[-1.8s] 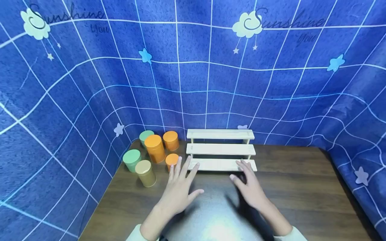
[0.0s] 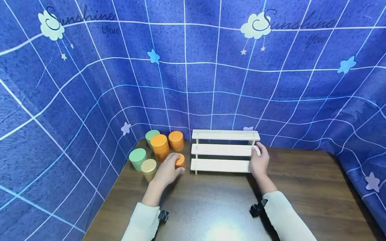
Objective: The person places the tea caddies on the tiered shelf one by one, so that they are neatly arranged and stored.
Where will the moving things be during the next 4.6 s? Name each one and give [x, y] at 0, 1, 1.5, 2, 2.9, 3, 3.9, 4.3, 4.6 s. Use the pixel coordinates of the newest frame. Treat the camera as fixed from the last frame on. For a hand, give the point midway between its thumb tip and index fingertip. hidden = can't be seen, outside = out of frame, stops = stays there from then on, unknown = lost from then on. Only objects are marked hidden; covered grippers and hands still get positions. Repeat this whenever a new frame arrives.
small orange tea caddy: [180, 162] [183, 153] [192, 145] [198, 138] [201, 131] [201, 130] [203, 128] stops
left hand: [177, 163] [181, 148] [188, 139] [195, 133] [198, 128] stops

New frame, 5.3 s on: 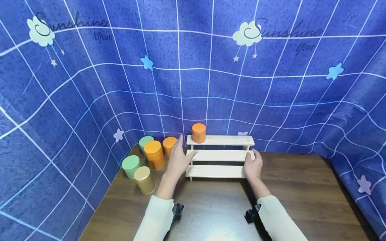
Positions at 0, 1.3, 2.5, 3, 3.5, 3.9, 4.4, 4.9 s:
tall gold tea caddy: [145, 180] [146, 180] [155, 169] [162, 161] [168, 156] [174, 154] [181, 155] [190, 157]
left hand: [185, 142] [140, 170] [149, 163] [151, 151] [157, 147] [165, 145] [175, 148] [185, 150]

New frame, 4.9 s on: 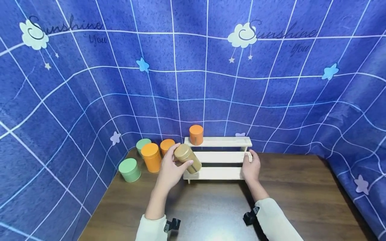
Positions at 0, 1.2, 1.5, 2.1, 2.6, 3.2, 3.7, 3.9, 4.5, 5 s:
tall gold tea caddy: [188, 159] [211, 151] [213, 148] [214, 146] [216, 143] [217, 135] [216, 133] stops
left hand: [182, 152] [210, 147] [212, 144] [213, 143] [214, 139] [211, 133] stops

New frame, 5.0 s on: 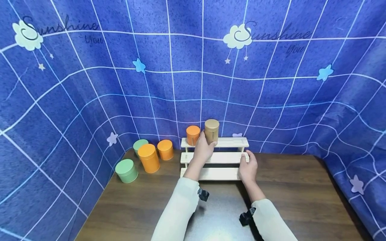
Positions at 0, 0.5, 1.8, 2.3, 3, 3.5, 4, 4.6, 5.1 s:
left hand: [206, 135] [205, 136] [204, 137] [204, 136] [204, 138] [205, 141] [206, 147] [204, 153] [198, 156]

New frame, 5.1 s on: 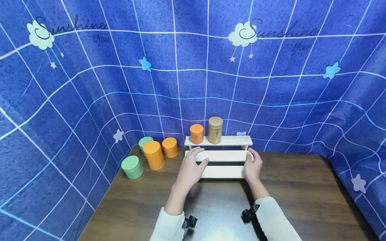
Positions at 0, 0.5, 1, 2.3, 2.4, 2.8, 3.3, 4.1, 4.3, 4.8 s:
left hand: [202, 154] [192, 150] [178, 146] [134, 156] [131, 158] [130, 160] [132, 162] [127, 158] [127, 157] [125, 156]

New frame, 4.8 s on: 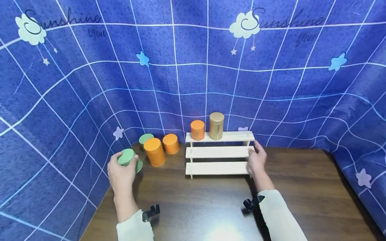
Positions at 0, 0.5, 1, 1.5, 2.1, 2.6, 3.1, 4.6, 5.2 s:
wide green tea caddy: [130, 161] [137, 155] [152, 152] [160, 151] [173, 150] [179, 150] [186, 149] [222, 148] [233, 143]
left hand: [124, 155] [131, 148] [144, 145] [153, 145] [166, 145] [172, 145] [180, 146] [221, 148] [234, 141]

